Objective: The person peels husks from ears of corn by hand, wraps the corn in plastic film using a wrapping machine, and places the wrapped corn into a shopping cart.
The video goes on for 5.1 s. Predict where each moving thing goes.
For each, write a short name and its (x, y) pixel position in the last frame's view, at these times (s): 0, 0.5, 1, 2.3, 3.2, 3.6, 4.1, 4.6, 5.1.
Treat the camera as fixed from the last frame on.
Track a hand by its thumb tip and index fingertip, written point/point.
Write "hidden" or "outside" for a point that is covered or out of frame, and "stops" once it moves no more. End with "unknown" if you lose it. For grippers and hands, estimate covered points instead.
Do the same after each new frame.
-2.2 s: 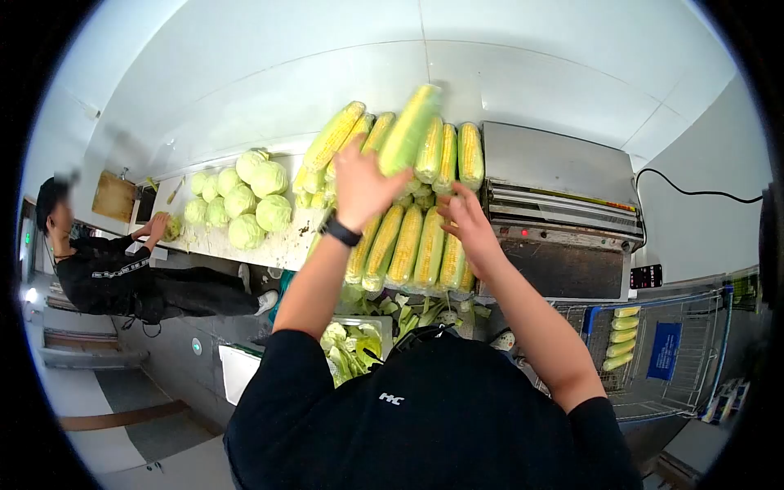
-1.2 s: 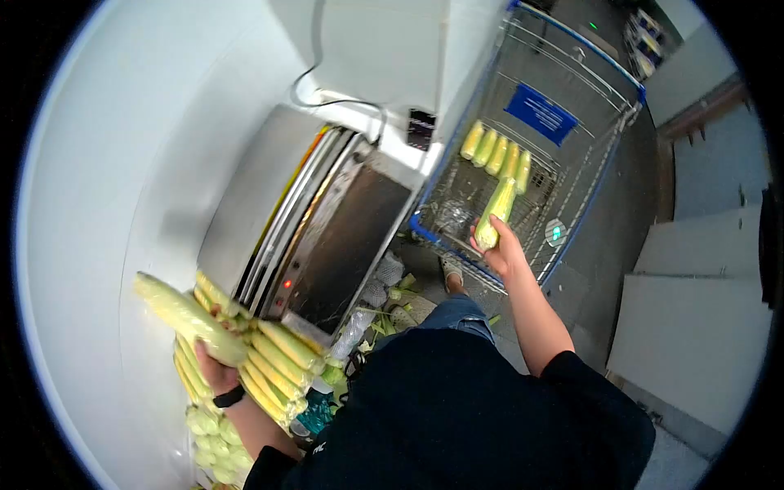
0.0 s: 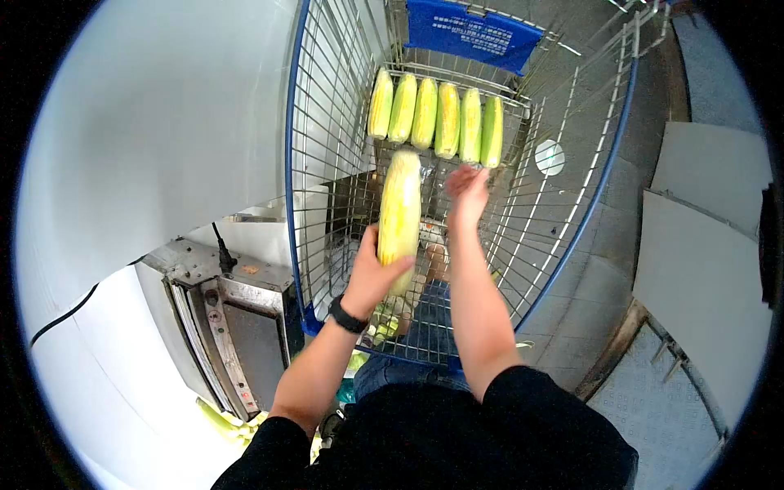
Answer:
wrapped yellow ear of corn: (399, 218) (505, 140) (513, 140) stops
wrapped yellow-green ear of corn: (218, 424) (218, 424) (218, 424) (218, 424) (217, 422) (214, 423) (257, 417) (412, 135) (386, 96)
wrapped yellow-green ear of corn: (221, 423) (221, 423) (221, 423) (221, 423) (221, 423) (221, 421) (221, 438) (321, 382) (370, 281)
left hand: (416, 257)/(392, 226) (405, 303)/(394, 276) (396, 322)/(388, 298) (230, 437)/(226, 442) (219, 436)/(223, 430) (228, 437)/(222, 436) (225, 454)/(221, 443) (315, 435)/(306, 388) (370, 318)/(347, 273)
right hand: (479, 166)/(461, 161) (497, 151)/(502, 154) (518, 159)/(505, 162) (274, 434)/(271, 427) (212, 438)/(222, 420) (213, 438)/(217, 433) outside/(253, 452) (378, 158)/(397, 147) (369, 121)/(400, 105)

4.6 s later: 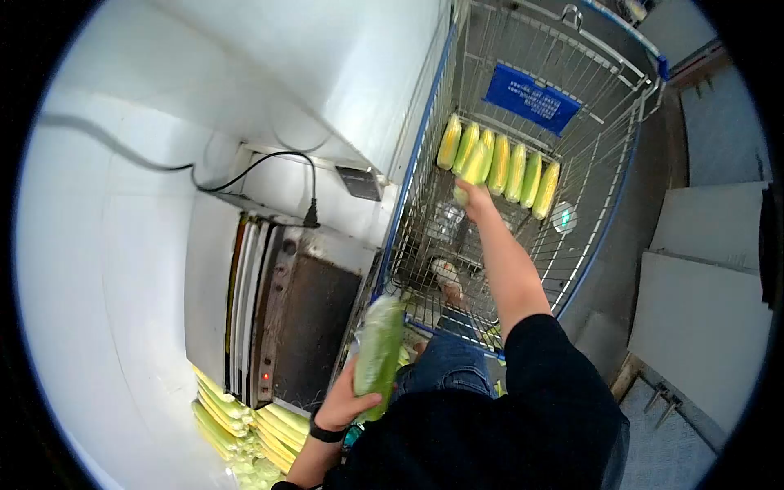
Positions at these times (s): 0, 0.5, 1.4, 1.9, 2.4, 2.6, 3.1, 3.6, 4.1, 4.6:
wrapped yellow-green ear of corn: (473, 170) (450, 136) (455, 136) (450, 136) stops
wrapped yellow-green ear of corn: (379, 355) (441, 256) (484, 155) (470, 137) (468, 139) (466, 142) stops
left hand: (381, 396)/(372, 351) (454, 282)/(432, 249) (463, 157)/(446, 150) (452, 148)/(446, 151) (443, 145)/(445, 147) (444, 145)/(446, 149) (450, 147)/(446, 154) (485, 214)/(473, 200) (277, 452)/(273, 445) (280, 451)/(268, 447)
right hand: (455, 175)/(465, 174) (441, 152)/(464, 147) (484, 153)/(493, 151) (459, 151)/(483, 135) (461, 149)/(482, 144) (459, 150)/(478, 139) (456, 162)/(485, 148) (469, 200)/(471, 192) (294, 438)/(287, 424) (274, 442)/(262, 418)

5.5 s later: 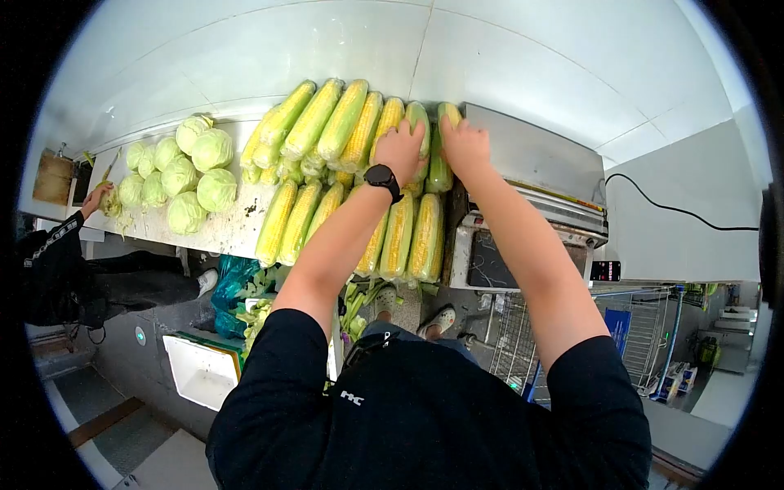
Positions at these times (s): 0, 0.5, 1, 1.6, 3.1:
wrapped pale green and yellow ear of corn: (451, 130) (574, 135) (604, 360) (583, 321) (587, 317)
wrapped green and yellow ear of corn: (418, 132) (420, 82) (598, 264) (579, 329) (583, 343)
left hand: (421, 154)/(419, 121) (403, 92)/(386, 72) (578, 258)/(575, 254) (579, 331)/(572, 317) (576, 323)/(580, 324)
right hand: (449, 138)/(450, 122) (587, 178)/(602, 152) (602, 368)/(599, 346) (577, 314)/(581, 327) (586, 343)/(576, 343)

